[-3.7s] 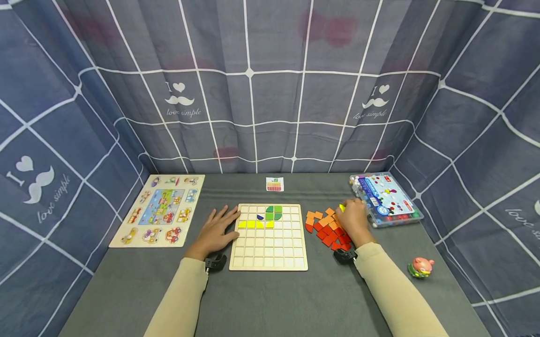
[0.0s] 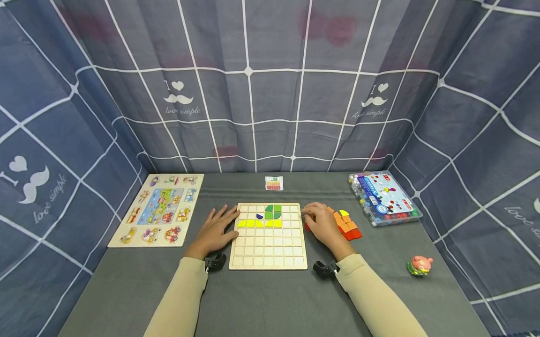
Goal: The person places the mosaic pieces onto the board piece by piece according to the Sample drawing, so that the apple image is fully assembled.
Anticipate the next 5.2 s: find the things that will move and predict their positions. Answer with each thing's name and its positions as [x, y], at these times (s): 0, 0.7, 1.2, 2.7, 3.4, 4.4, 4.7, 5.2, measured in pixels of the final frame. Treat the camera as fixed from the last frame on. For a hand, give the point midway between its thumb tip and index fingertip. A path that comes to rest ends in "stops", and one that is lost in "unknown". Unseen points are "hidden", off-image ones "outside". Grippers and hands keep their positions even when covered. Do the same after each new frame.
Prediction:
yellow quarter-circle tile: [343, 213] [344, 213] [343, 213] [320, 214] [290, 223] stops
right hand: [303, 215] [340, 213] [343, 215] [316, 216] [285, 225] stops

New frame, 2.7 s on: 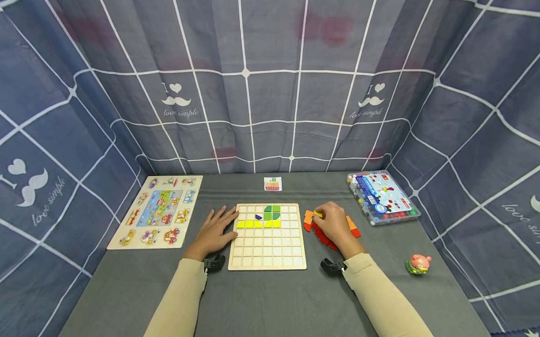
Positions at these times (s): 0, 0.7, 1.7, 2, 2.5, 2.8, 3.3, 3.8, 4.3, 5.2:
yellow quarter-circle tile: [318, 214] [289, 223] stops
orange square tile: [309, 214] [309, 214] [309, 214] [309, 214] [309, 214] [309, 214] [309, 214] [308, 213] [307, 214] [292, 217]
right hand: [314, 215] [284, 226] [281, 226] [281, 227] [284, 226] [289, 224] [308, 212] [309, 216] [306, 215] [289, 219]

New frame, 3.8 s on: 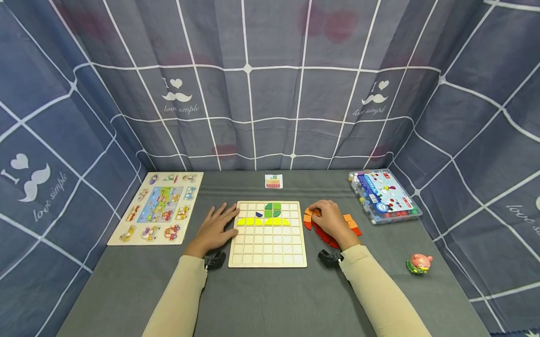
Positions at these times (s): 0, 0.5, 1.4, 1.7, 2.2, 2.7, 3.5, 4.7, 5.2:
orange square tile: [309, 212] [308, 212] [293, 215] [269, 224] [244, 229] stops
orange square tile: [307, 218] [307, 218] [307, 218] [307, 218] [307, 218] [307, 218] hidden [305, 218] [288, 221]
right hand: [310, 214] [307, 214] [290, 217] [266, 226] [240, 232] [235, 233] [290, 216] [301, 222] [285, 224]

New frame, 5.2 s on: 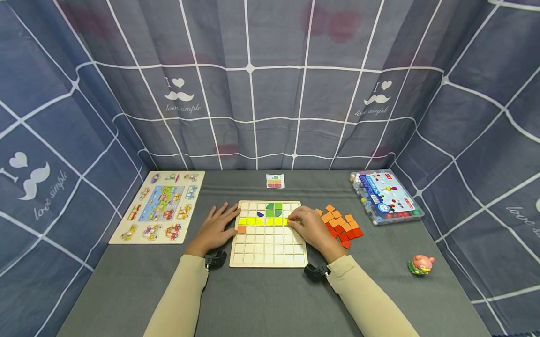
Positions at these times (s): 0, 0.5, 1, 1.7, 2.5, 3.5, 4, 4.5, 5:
orange square tile: [289, 221] [251, 230] stops
orange square tile: [319, 212] [319, 212] [319, 212] [317, 212] [314, 212] [262, 230] stops
right hand: [286, 223] [245, 235] [246, 234] [308, 213] [311, 215] [260, 234] [256, 234] [270, 227] [315, 210]

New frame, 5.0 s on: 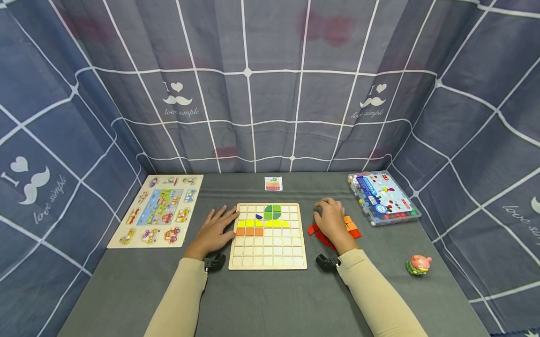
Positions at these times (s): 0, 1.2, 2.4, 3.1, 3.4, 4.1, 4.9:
orange square tile: hidden [300, 219] [268, 232] stops
orange square tile: [324, 221] [324, 221] [324, 221] hidden hidden [321, 220] [281, 232]
right hand: [313, 211] [298, 222] [264, 236] [305, 222] [321, 224] [320, 223] [279, 236]

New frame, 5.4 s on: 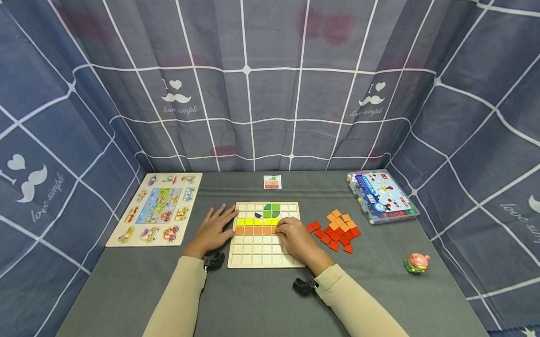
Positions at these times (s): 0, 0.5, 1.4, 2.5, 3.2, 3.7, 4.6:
orange square tile: [331, 217] [331, 217] [329, 216] [313, 219] [286, 230] stops
right hand: [273, 235] [282, 231] [327, 220] [310, 221] [284, 234] [282, 235] [334, 212]

